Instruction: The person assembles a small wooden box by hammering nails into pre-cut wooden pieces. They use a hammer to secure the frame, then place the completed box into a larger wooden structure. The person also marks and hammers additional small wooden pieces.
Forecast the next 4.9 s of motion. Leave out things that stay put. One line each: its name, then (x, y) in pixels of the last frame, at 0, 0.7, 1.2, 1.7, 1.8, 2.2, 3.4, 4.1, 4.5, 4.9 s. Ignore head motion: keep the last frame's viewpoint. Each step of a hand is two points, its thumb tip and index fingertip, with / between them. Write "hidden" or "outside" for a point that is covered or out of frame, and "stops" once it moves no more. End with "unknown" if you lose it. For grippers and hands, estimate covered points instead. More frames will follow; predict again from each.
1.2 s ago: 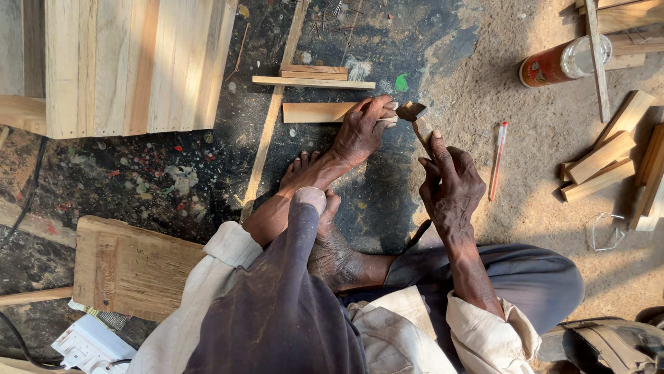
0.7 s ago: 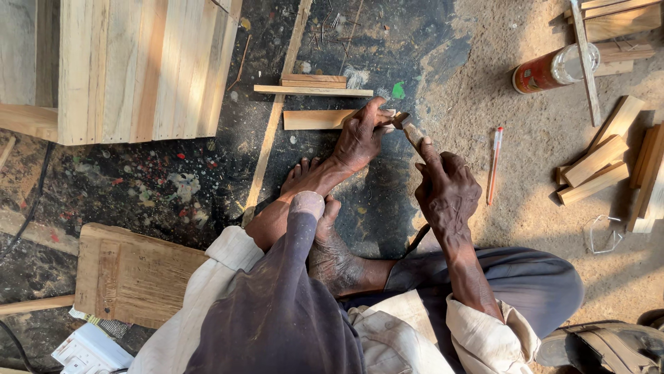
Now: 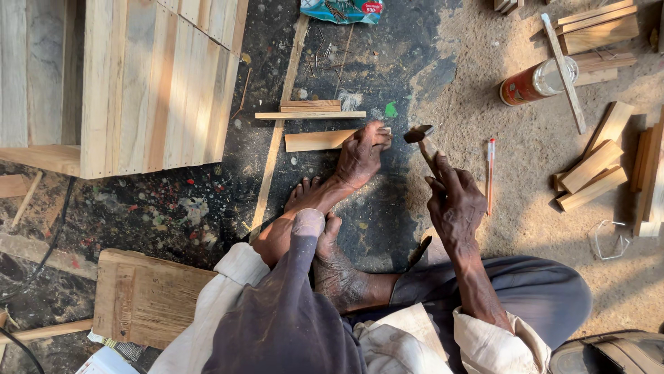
small hammer with wooden handle: (426, 153) (384, 179) (374, 179) (375, 177) (376, 175) (376, 174) (385, 169) stops
flat pale wooden slat: (336, 139) (362, 135) (362, 135) (362, 135) (362, 135) (362, 135) (363, 133) stops
small metal nail: hidden hidden hidden (325, 47) (326, 51) hidden (307, 139) stops
left hand: (382, 142)/(384, 124) (326, 38)/(341, 39) (331, 28)/(336, 36) (317, 39)/(335, 34) (317, 40)/(335, 39) (328, 30)/(333, 37) (303, 136)/(306, 131) (307, 133)/(307, 133) (307, 133)/(308, 133) (312, 138)/(310, 133)
right hand: (434, 179)/(441, 155) (399, 201)/(398, 178) (393, 201)/(385, 175) (391, 199)/(387, 173) (391, 199)/(388, 173) (391, 197)/(389, 170) (401, 191)/(398, 165) (402, 189)/(398, 164) (401, 189)/(398, 165) (396, 190)/(400, 159)

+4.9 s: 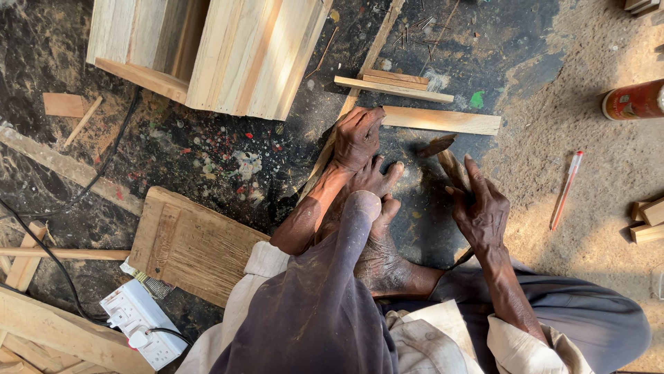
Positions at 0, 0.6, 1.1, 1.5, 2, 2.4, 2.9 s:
small hammer with wooden handle: (448, 162) (407, 126) (406, 126) (410, 131) (407, 128) (405, 128) (417, 133)
right hand: (454, 188)/(469, 157) (423, 157)/(419, 132) (427, 150)/(420, 129) (424, 161)/(419, 135) (423, 158)/(419, 132) (421, 157)/(415, 133) (423, 160)/(427, 139)

